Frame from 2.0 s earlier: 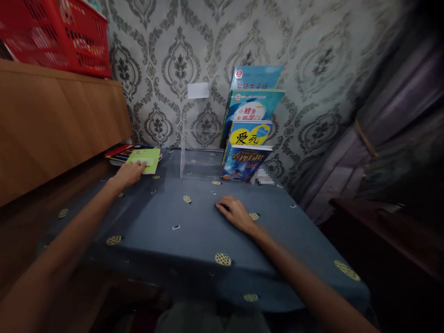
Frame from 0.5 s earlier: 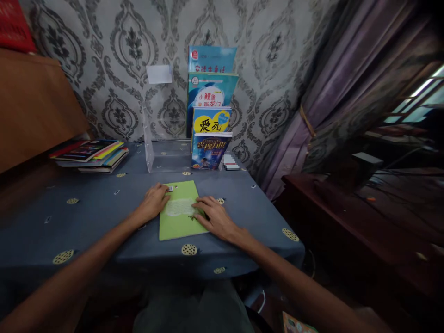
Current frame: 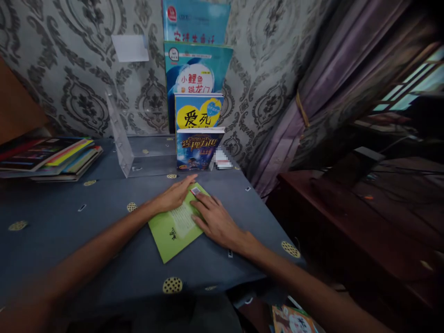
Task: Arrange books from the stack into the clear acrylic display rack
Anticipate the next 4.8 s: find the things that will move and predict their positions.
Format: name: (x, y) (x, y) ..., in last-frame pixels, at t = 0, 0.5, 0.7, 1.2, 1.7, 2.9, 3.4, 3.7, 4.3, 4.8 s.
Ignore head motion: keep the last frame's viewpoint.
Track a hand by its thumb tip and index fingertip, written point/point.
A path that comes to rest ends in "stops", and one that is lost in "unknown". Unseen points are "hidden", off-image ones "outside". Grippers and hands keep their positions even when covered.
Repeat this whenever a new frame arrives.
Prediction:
green paperback with a girl on the cover: (180, 222) (183, 220) (184, 222) (184, 220) (192, 214) (194, 206) (197, 200) (197, 200) (200, 192) (203, 192)
left hand: (187, 191)/(197, 176) (184, 188)/(194, 170) (185, 188)/(195, 175) (185, 187)/(190, 183) (183, 191)/(184, 183) (174, 185)/(170, 187) (173, 186)/(175, 187) (176, 212)/(192, 198) (187, 203)/(195, 203) (190, 173)/(191, 178)
right hand: (193, 215)/(189, 205) (192, 199)/(185, 187) (195, 199)/(190, 186) (203, 225)/(198, 204) (213, 198)/(211, 189) (223, 218)/(216, 211) (203, 258)/(189, 230) (214, 211)/(203, 200) (223, 191)/(210, 192) (245, 174)/(221, 187)

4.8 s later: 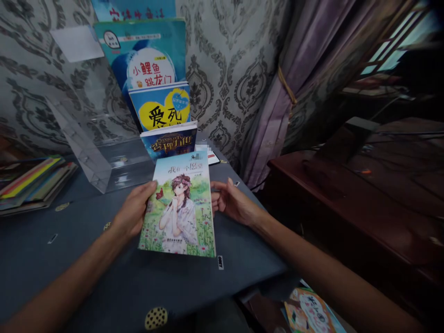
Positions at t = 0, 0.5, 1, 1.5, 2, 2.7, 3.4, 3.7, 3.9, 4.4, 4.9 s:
green paperback with a girl on the cover: (180, 202) (188, 220) (187, 221) (172, 226) (172, 225) (172, 225) (171, 223) (167, 215) stops
left hand: (163, 183)/(166, 187) (171, 198)/(172, 196) (174, 199)/(181, 189) (202, 219)/(194, 210) (201, 217)/(194, 219) (198, 215)/(195, 218) (152, 253)/(177, 225) (163, 253)/(179, 229) (168, 256)/(180, 233) (168, 256)/(176, 247) (170, 256)/(176, 248)
right hand: (222, 175)/(201, 191) (207, 191)/(201, 189) (203, 193)/(198, 188) (208, 183)/(204, 193) (212, 181)/(204, 188) (215, 182)/(208, 192) (199, 199)/(200, 203) (191, 191)/(187, 191) (190, 194)/(185, 194) (185, 219)/(179, 220) (185, 234)/(183, 242)

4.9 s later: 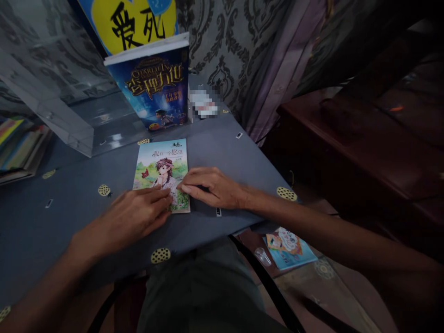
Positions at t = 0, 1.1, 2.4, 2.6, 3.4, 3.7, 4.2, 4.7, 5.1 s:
left hand: (169, 210)/(175, 202) (163, 216)/(186, 204) (168, 160)/(183, 142) (162, 158)/(168, 143) (145, 155)/(147, 143) (144, 151)/(144, 144) (147, 156)/(148, 151) (147, 152)/(154, 146) (139, 148)/(151, 141)
right hand: (182, 189)/(181, 196) (192, 228)/(196, 229) (188, 209)/(181, 206) (179, 177)/(172, 163) (172, 200)/(172, 163) (173, 214)/(171, 169) (181, 226)/(170, 177) (187, 176)/(188, 146) (185, 158)/(186, 153)

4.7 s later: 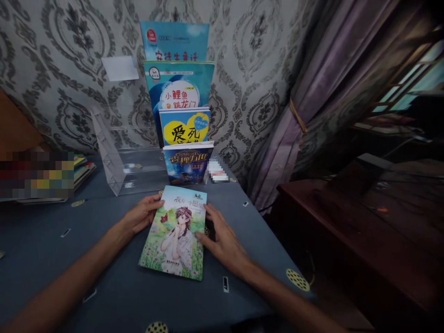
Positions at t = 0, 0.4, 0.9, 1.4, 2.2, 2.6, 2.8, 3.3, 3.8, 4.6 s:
green paperback with a girl on the cover: (177, 230) (183, 231) (189, 207) (196, 209) (187, 209) (188, 203) (190, 201) (188, 178) (184, 156) (187, 149)
left hand: (169, 204)/(173, 199) (167, 200)/(174, 195) (163, 200)/(174, 188) (180, 228)/(188, 213) (185, 220)/(188, 214) (187, 213)/(188, 209) (187, 211)/(188, 207) (187, 186)/(187, 184) (181, 162)/(178, 157) (173, 157)/(166, 155)
right hand: (197, 233)/(201, 205) (201, 218)/(200, 211) (210, 207)/(211, 200) (204, 221)/(207, 215) (207, 222)/(205, 221) (207, 216)/(206, 220) (206, 211)/(205, 215) (202, 185)/(199, 184) (199, 165)/(198, 164) (199, 158)/(204, 160)

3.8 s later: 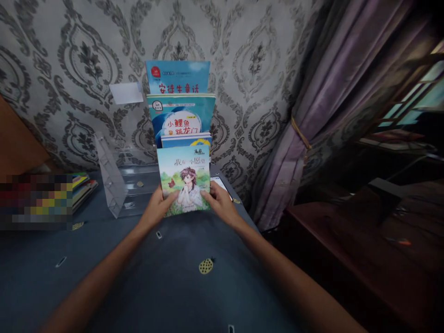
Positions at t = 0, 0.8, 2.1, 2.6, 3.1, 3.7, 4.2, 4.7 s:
green paperback with a girl on the cover: (185, 181) (188, 172) (189, 186) stops
left hand: (182, 190)/(179, 181) (174, 181)/(167, 178) (176, 186)/(167, 183) stops
right hand: (200, 191)/(199, 189) (200, 181)/(206, 183) (204, 179)/(206, 171) (203, 180)/(206, 177) (204, 182)/(206, 179) (204, 182)/(206, 179) (205, 182)/(208, 180) (201, 182)/(207, 181)

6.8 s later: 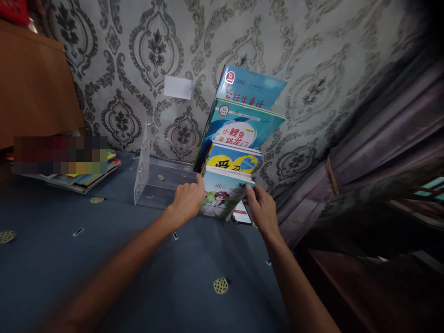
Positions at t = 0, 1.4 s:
left hand: (205, 194)/(199, 177) (197, 192)/(193, 188)

